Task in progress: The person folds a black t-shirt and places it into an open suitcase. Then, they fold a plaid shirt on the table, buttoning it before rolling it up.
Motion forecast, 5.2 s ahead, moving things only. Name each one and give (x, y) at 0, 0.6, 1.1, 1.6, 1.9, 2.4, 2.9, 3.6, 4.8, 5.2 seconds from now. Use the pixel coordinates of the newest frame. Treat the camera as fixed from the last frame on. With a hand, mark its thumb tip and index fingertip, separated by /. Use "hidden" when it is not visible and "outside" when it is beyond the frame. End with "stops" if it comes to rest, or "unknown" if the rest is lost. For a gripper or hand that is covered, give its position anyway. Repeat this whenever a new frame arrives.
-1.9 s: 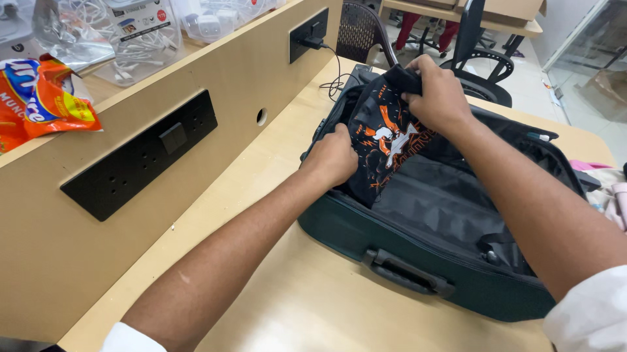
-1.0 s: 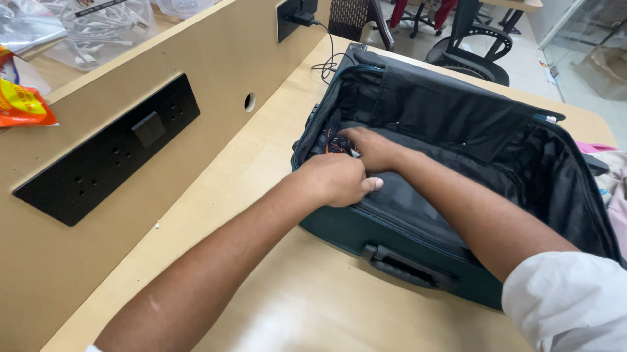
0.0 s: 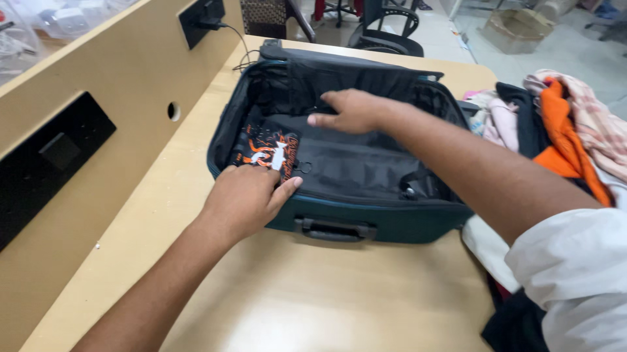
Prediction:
peach plaid shirt: (593, 117) (593, 117) outside hidden outside outside (356, 351) (302, 331) outside outside
left hand: (295, 183)/(268, 198) (352, 270)/(335, 238) outside/(453, 340) (495, 280)/(499, 268) (459, 241)/(472, 235) (422, 280)/(437, 252) (195, 322)/(214, 271) (89, 304)/(104, 287) outside outside
right hand: (312, 120)/(328, 95) (599, 132)/outside outside outside outside/(496, 344) outside outside outside/(448, 350) outside outside

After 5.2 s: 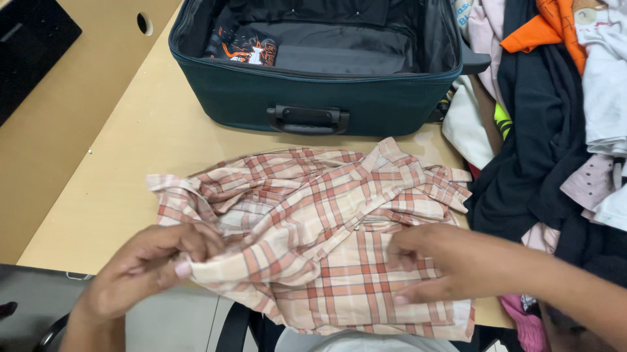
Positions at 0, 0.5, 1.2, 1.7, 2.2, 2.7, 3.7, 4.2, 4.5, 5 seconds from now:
peach plaid shirt: (318, 235) (306, 237) (296, 233) (300, 234) (296, 233) (301, 229) (303, 225) (305, 224) (302, 223) (297, 218)
left hand: (180, 279)/(198, 269) (228, 286)/(212, 308) (220, 205)/(193, 188) (215, 208)/(195, 187) (237, 257)/(206, 196) (197, 207)/(182, 211) (213, 141)/(210, 122) (213, 195)/(173, 179) (202, 182)/(172, 165) (368, 223)/(361, 225)
right hand: (410, 299)/(404, 269) (379, 219)/(365, 178) (440, 323)/(434, 304) (415, 263)/(423, 253) (396, 258)/(394, 214) (420, 246)/(418, 190) (410, 227)/(410, 214) (413, 222)/(402, 175) (412, 223)/(403, 181) (404, 219)/(401, 208)

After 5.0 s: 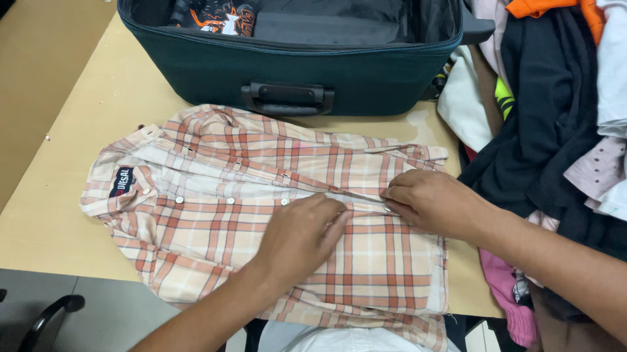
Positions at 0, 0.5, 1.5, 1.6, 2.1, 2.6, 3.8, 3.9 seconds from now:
left hand: (348, 218)/(341, 220) (382, 221)/(369, 215) (383, 212)/(377, 206) (383, 211)/(379, 204) (383, 209)/(379, 202) (381, 209)/(378, 203) (380, 216)/(373, 206) (381, 215)/(373, 206)

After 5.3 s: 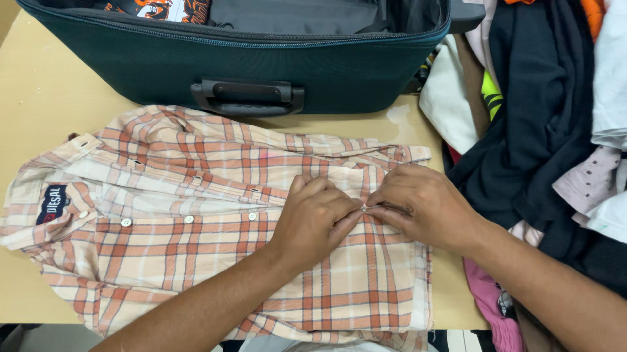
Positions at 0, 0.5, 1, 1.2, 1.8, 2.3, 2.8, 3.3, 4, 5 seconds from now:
left hand: (360, 218)/(359, 209) (362, 217)/(354, 212) (362, 218)/(355, 215) (355, 210)/(356, 203) (357, 203)/(354, 198) (319, 208)/(324, 201) (306, 210)/(306, 204) (310, 218)/(305, 201) (310, 222)/(304, 207) (309, 222)/(305, 202)
right hand: (371, 218)/(372, 204) (372, 218)/(375, 206) (374, 215)/(376, 206) (373, 214)/(377, 205) (378, 225)/(369, 213) (384, 229)/(380, 213) (320, 214)/(321, 203) (321, 212)/(318, 202) (323, 219)/(317, 207) (323, 220)/(318, 209)

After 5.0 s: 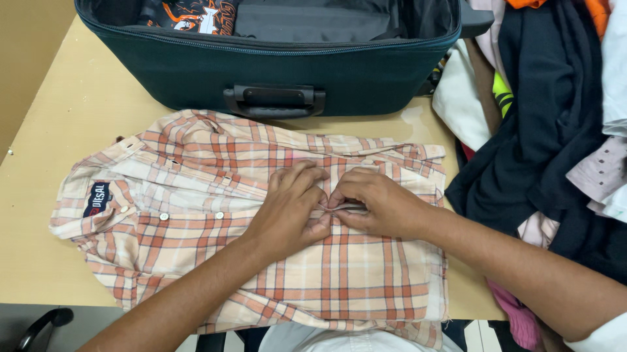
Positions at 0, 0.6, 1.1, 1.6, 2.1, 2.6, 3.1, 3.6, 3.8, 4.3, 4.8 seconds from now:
left hand: (327, 220)/(323, 201) (331, 219)/(328, 202) (329, 217)/(327, 203) (324, 219)/(323, 207) (333, 224)/(323, 217) (332, 219)/(325, 212) (333, 217)/(330, 206) (334, 214)/(330, 205) (334, 215)/(330, 205) stops
right hand: (341, 218)/(336, 207) (344, 212)/(339, 201) (341, 217)/(335, 206) (340, 213)/(335, 203) (345, 205)/(342, 197) (341, 209)/(338, 202) (342, 207)/(340, 199) (341, 206)/(341, 202) (342, 213)/(341, 202) (342, 214)/(341, 204) (339, 213)/(349, 205)

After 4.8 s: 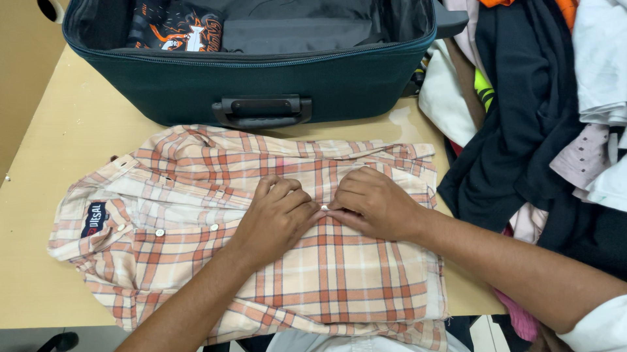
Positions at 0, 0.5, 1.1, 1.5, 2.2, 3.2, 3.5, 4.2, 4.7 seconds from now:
left hand: (323, 219)/(317, 209) (322, 221)/(318, 213) (322, 220)/(316, 210) (322, 220)/(314, 213) (276, 241)/(273, 230) (260, 238)/(254, 230) (259, 237)/(254, 228) (263, 236)/(259, 229) (256, 236)/(260, 225)
right hand: (330, 218)/(340, 210) (331, 215)/(337, 208) (331, 217)/(322, 205) (332, 209)/(328, 201) (336, 222)/(321, 213) (264, 229)/(263, 222) (267, 223)/(265, 217) (266, 224)/(266, 221) (265, 225)/(267, 222)

